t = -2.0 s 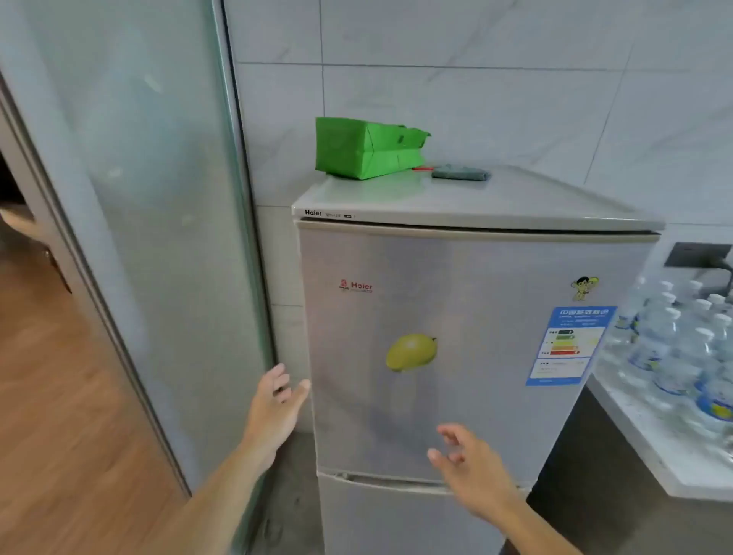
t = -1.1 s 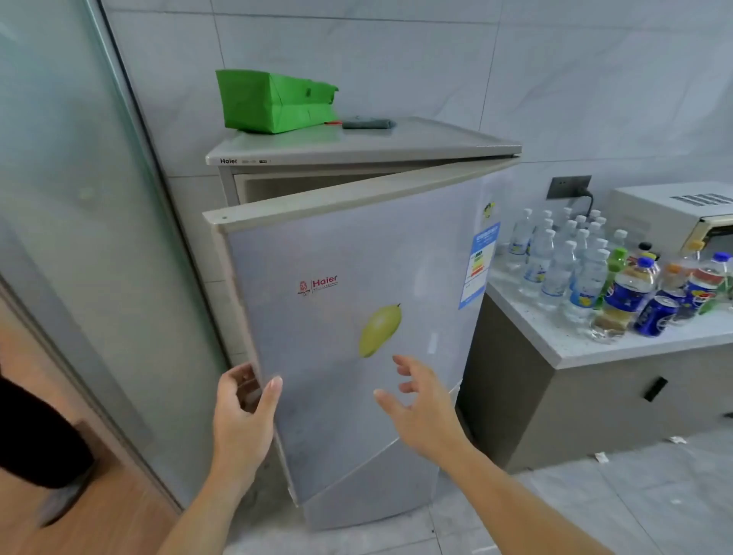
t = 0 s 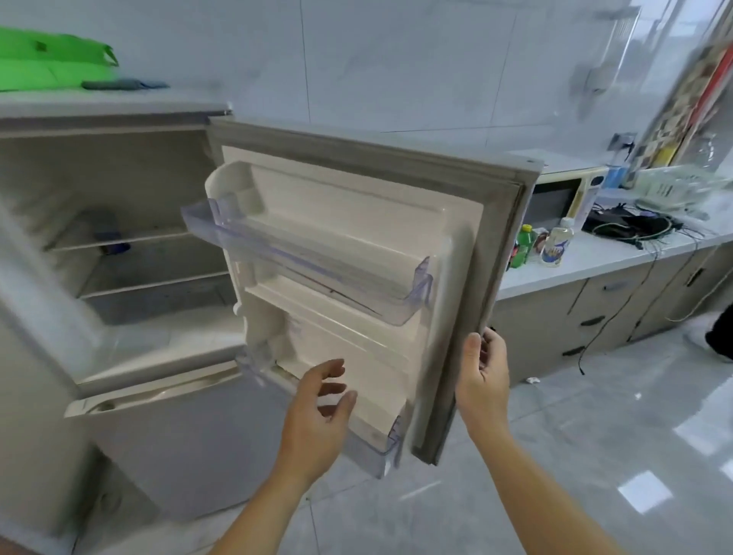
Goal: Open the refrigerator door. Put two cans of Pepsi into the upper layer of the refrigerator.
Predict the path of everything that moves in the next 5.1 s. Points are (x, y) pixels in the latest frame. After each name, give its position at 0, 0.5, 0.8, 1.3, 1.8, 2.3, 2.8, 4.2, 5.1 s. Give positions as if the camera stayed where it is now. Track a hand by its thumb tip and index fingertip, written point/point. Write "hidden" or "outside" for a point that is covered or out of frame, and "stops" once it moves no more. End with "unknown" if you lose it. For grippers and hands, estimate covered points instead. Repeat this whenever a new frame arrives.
upper refrigerator door: (349, 286) (356, 244) (339, 237) (329, 245) (314, 290) stops
blue Pepsi can: (471, 268) (471, 268) (471, 268) (471, 268) (471, 268) (473, 265) (482, 278) outside (39, 311)
blue Pepsi can: hidden hidden (486, 257) (486, 257) (486, 257) (480, 260) (491, 265) (282, 468) (131, 275)
left hand: (351, 392)/(345, 364) (423, 307)/(416, 286) (460, 295)/(455, 277) (476, 295)/(473, 280) (502, 276)/(481, 254) (483, 269)/(465, 247) (493, 277)/(471, 270) outside (66, 306)/(48, 304)
right hand: (474, 334)/(469, 333) (483, 241)/(478, 255) (469, 219)/(467, 231) (471, 225)/(463, 226) (501, 263)/(502, 249) (490, 264)/(475, 247) (490, 273)/(487, 259) (272, 468)/(266, 444) (118, 279)/(140, 262)

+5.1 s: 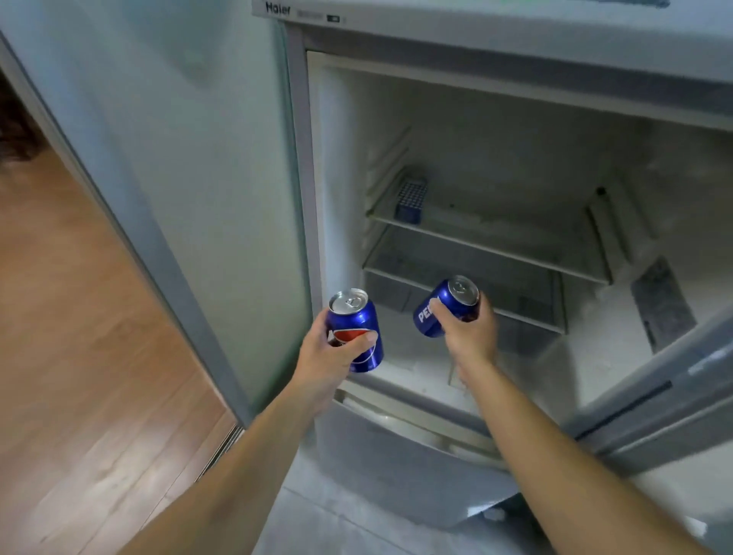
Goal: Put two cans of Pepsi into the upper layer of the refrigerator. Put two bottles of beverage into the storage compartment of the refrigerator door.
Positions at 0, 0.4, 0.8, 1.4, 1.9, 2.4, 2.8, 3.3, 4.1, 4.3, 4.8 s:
blue Pepsi can: (354, 331) (358, 295) (366, 279) (374, 275) (397, 261) (391, 232) (389, 226) (387, 227) hidden hidden hidden
blue Pepsi can: (447, 306) (416, 255) (405, 223) (400, 206) (400, 206) hidden hidden hidden hidden hidden hidden
left hand: (380, 337)/(357, 307) (382, 305)/(358, 280) (389, 295)/(363, 272) (395, 291)/(368, 265) (396, 295)/(383, 256) (344, 328)/(352, 308) (319, 345)/(329, 326) (358, 362)/(365, 349) outside outside outside
right hand: (429, 301)/(457, 283) (402, 254)/(424, 239) (405, 229)/(419, 220) (412, 246)/(407, 240) (390, 272)/(403, 252) (384, 236)/(399, 232) (402, 247)/(404, 243) (437, 337)/(438, 331) outside outside outside

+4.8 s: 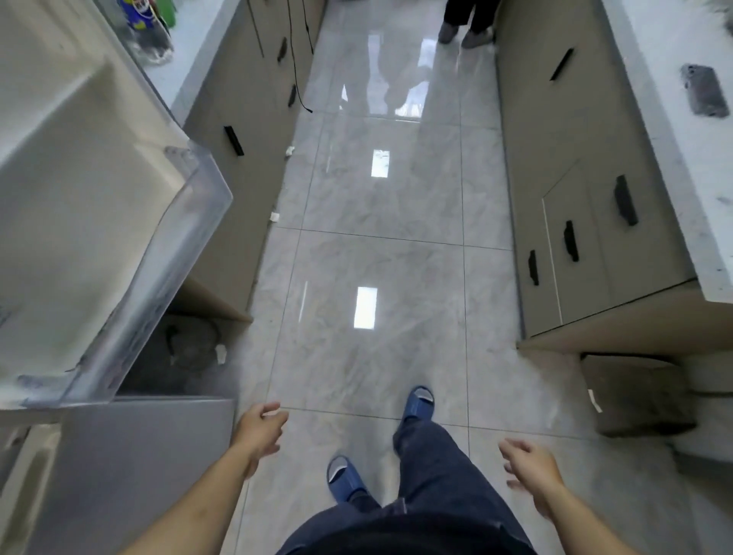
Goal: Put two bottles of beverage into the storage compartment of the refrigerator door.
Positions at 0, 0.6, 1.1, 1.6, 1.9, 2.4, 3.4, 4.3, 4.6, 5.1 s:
slim clear Pepsi bottle with blue cap: (143, 23) (143, 23) (143, 23) (143, 23) (143, 23) (116, 2) (104, 31) stops
small cola bottle with red cap: hidden outside outside outside outside outside outside (191, 10) (240, 51) (329, 168)
small green bottle with yellow cap: hidden outside outside outside outside outside outside outside (236, 26) (292, 119)
left hand: (284, 414)/(280, 407) (319, 285)/(314, 283) (298, 248)/(293, 252) (259, 150)/(256, 153) (221, 79)/(206, 82) outside outside outside (241, 24)/(226, 46) (330, 138)/(319, 180)
right hand: (501, 445)/(501, 448) (486, 259)/(486, 264) (410, 158)/(411, 162) (372, 112)/(378, 115) (307, 68)/(309, 71) outside outside outside (247, 39)/(225, 17) (310, 138)/(281, 117)

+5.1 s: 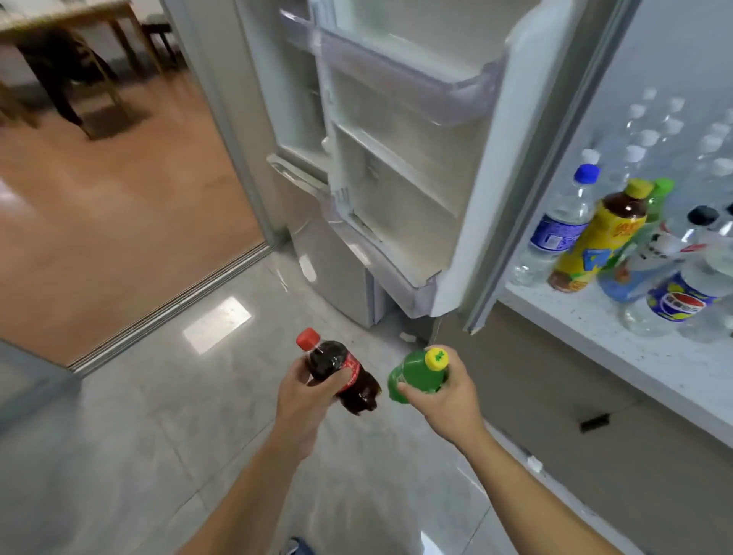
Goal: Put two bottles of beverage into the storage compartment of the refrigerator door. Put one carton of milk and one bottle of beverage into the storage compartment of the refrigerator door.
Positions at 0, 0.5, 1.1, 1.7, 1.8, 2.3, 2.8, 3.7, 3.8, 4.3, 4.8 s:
small cola bottle with red cap: (339, 372) (245, 275) (321, 167) (349, 196) (351, 199) (337, 189) stops
small green bottle with yellow cap: (418, 374) (329, 269) (373, 200) (373, 216) (371, 218) (362, 210) stops
left hand: (351, 377)/(334, 356) (244, 274)/(227, 256) (323, 170)/(314, 141) (340, 199)/(348, 173) (339, 201)/(347, 175) (330, 185)/(330, 150) (373, 260)/(382, 232) (526, 432)/(536, 424) (567, 426)/(576, 418) (704, 400)/(712, 393) outside
right hand: (399, 389)/(419, 360) (292, 272)/(316, 245) (342, 196)/(370, 175) (344, 205)/(370, 198) (342, 207)/(368, 199) (340, 202)/(373, 187) (407, 304)/(415, 300) outside outside outside outside

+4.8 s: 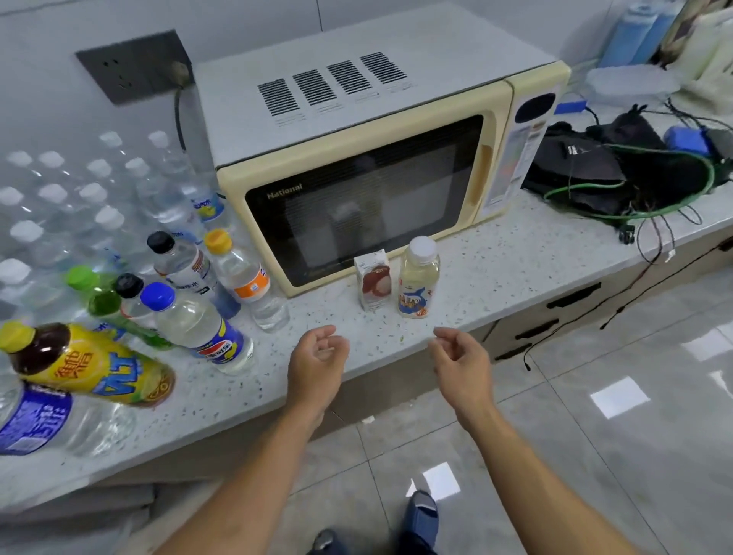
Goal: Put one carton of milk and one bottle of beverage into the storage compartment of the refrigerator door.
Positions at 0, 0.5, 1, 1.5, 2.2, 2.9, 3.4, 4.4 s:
small white and brown milk carton: (373, 279) (373, 279) (349, 294) (292, 390) outside outside outside outside
pale drink bottle with white cap: (418, 278) (419, 277) (421, 284) (392, 358) outside outside outside outside
left hand: (344, 336)/(336, 326) (384, 282)/(360, 268) (346, 290)/(344, 283) (290, 381)/(299, 362) outside outside outside outside
right hand: (432, 339)/(434, 330) (401, 295)/(430, 260) (394, 293)/(424, 269) (366, 369)/(387, 340) outside outside outside outside

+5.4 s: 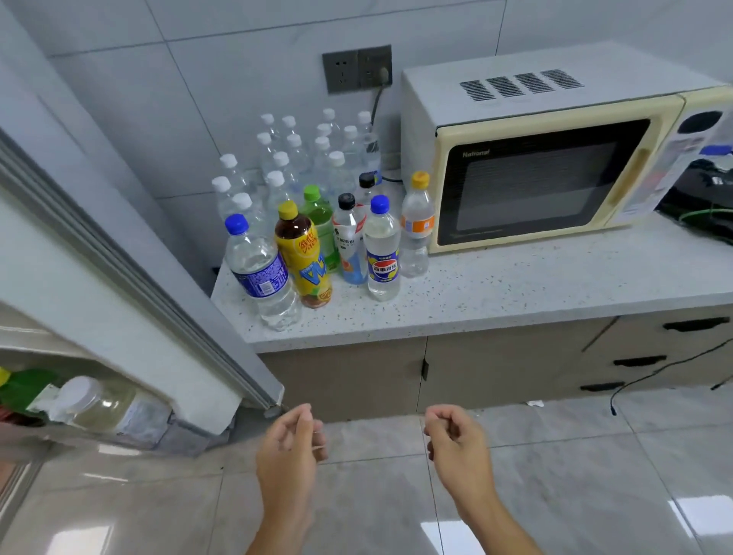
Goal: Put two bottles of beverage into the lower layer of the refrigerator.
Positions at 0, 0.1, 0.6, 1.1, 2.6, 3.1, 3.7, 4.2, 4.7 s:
large clear Pepsi bottle with blue label: (261, 274) (261, 274) (261, 274) (259, 269) outside outside outside outside outside
iced tea bottle with yellow label: (302, 255) (302, 255) (302, 255) (303, 251) (338, 463) outside outside outside outside
left hand: (305, 415)/(310, 409) (321, 408)/(322, 400) (327, 301)/(305, 291) (287, 269)/(224, 268) (301, 543)/(280, 525) outside outside outside outside
right hand: (429, 420)/(422, 421) (437, 403)/(430, 401) (406, 297)/(404, 292) (299, 267)/(308, 227) (326, 488)/(312, 454) outside outside outside outside

